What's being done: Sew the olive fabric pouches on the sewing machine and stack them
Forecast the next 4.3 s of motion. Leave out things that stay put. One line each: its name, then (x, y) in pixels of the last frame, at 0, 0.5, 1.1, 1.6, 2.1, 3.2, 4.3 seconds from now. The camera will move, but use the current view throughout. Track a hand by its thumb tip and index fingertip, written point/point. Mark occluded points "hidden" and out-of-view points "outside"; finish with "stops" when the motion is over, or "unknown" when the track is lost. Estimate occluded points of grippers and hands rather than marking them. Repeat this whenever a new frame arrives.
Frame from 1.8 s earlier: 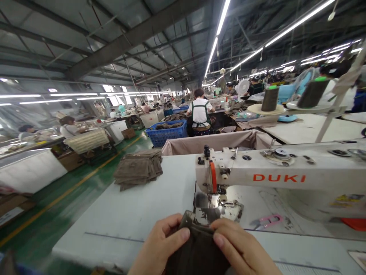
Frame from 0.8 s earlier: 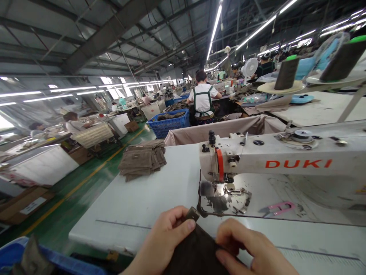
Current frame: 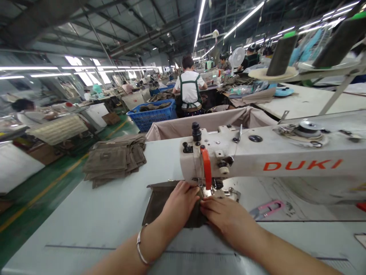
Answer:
olive fabric pouch: (170, 205) (173, 208) (173, 206) (173, 206) (173, 203) (174, 198) (176, 192)
left hand: (198, 194)/(201, 190) (199, 203)/(207, 196) (199, 201)/(206, 195) (199, 201)/(205, 195) (200, 210)/(205, 195) (204, 214)/(212, 206) (205, 213)/(209, 214)
right hand: (208, 216)/(200, 210) (209, 222)/(204, 221) (207, 222)/(202, 218) (208, 221)/(202, 218) unknown

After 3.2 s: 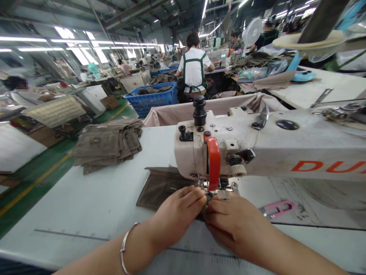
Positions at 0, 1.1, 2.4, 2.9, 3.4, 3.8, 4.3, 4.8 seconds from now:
olive fabric pouch: (169, 191) (171, 185) (170, 184) (169, 183) (168, 185) (169, 184) (170, 178) (170, 178)
left hand: (201, 210)/(211, 202) (202, 210)/(207, 211) (201, 207)/(204, 204) (195, 197)/(203, 196) (196, 203)/(203, 198) (203, 211)/(211, 206) (203, 202)/(207, 203) (201, 200)/(205, 204)
right hand: (210, 224)/(204, 225) (212, 216)/(210, 222) (211, 214)/(204, 208) (206, 203)/(202, 202) (209, 208)/(207, 211) (212, 213)/(205, 213) (213, 210)/(204, 208) (214, 209)/(204, 206)

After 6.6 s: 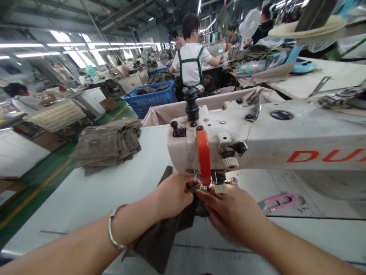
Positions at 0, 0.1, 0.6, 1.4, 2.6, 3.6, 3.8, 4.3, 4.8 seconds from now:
olive fabric pouch: (165, 225) (168, 225) (181, 229) (185, 225) (182, 206) (183, 209) (184, 208) (184, 198) (182, 200)
pink thread snips: (277, 202) (277, 202) (277, 202) (277, 202) (277, 202) (277, 202) (277, 202) (269, 205) (228, 257)
left hand: (187, 193)/(200, 194) (188, 190)/(200, 194) (201, 208)/(208, 198) (167, 201)/(181, 216) (192, 250)/(208, 228) (201, 253)/(215, 255) (202, 250)/(213, 253) (199, 240)/(208, 248) (193, 235)/(201, 236)
right hand: (209, 205)/(199, 194) (209, 207)/(197, 194) (212, 208)/(204, 202) (212, 206)/(199, 200) unknown

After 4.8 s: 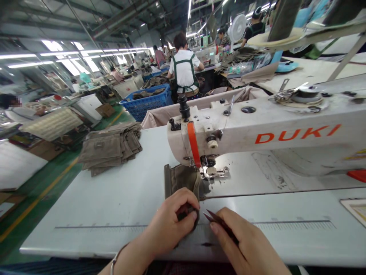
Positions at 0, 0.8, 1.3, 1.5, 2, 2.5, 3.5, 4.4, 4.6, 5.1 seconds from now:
olive fabric pouch: (182, 187) (182, 186) (182, 186) (182, 185) (182, 185) (184, 194) (185, 195) (183, 184) (182, 180) (179, 168)
pink thread snips: (221, 225) (218, 225) (218, 226) (219, 225) (221, 225) (253, 202) (264, 200) stops
left hand: (193, 214)/(199, 213) (193, 214)/(199, 214) (193, 216)/(199, 215) (194, 216)/(199, 216) (196, 213)/(201, 215) (199, 226)/(206, 226) (204, 229)/(213, 231) (201, 217)/(211, 220) (199, 207)/(208, 211) (196, 190)/(203, 190)
right hand: (217, 227)/(221, 238) (215, 226)/(217, 237) (215, 226)/(216, 236) (215, 225)/(216, 235) (213, 225)/(211, 232) (242, 220)/(240, 210) (226, 241)/(214, 243) (216, 230)/(204, 220) (213, 217)/(202, 212) (210, 205)/(199, 196)

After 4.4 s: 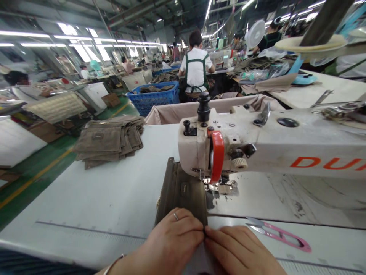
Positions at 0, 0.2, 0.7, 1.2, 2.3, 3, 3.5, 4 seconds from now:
olive fabric pouch: (184, 194) (183, 189) (181, 174) (178, 161) (172, 166) (169, 212) (170, 200) (169, 179)
left hand: (202, 239)/(213, 245) (200, 226)/(210, 232) (198, 203)/(206, 204) (196, 184)/(202, 184) (193, 199)/(196, 187) (207, 240)/(213, 226) (204, 225)/(213, 215) (201, 201)/(207, 194)
right hand: (219, 259)/(204, 242) (216, 241)/(203, 231) (213, 224)/(201, 210) (211, 207)/(202, 197) (211, 207)/(202, 203) (221, 216)/(204, 211) (220, 211)/(203, 203) (218, 204)/(206, 195)

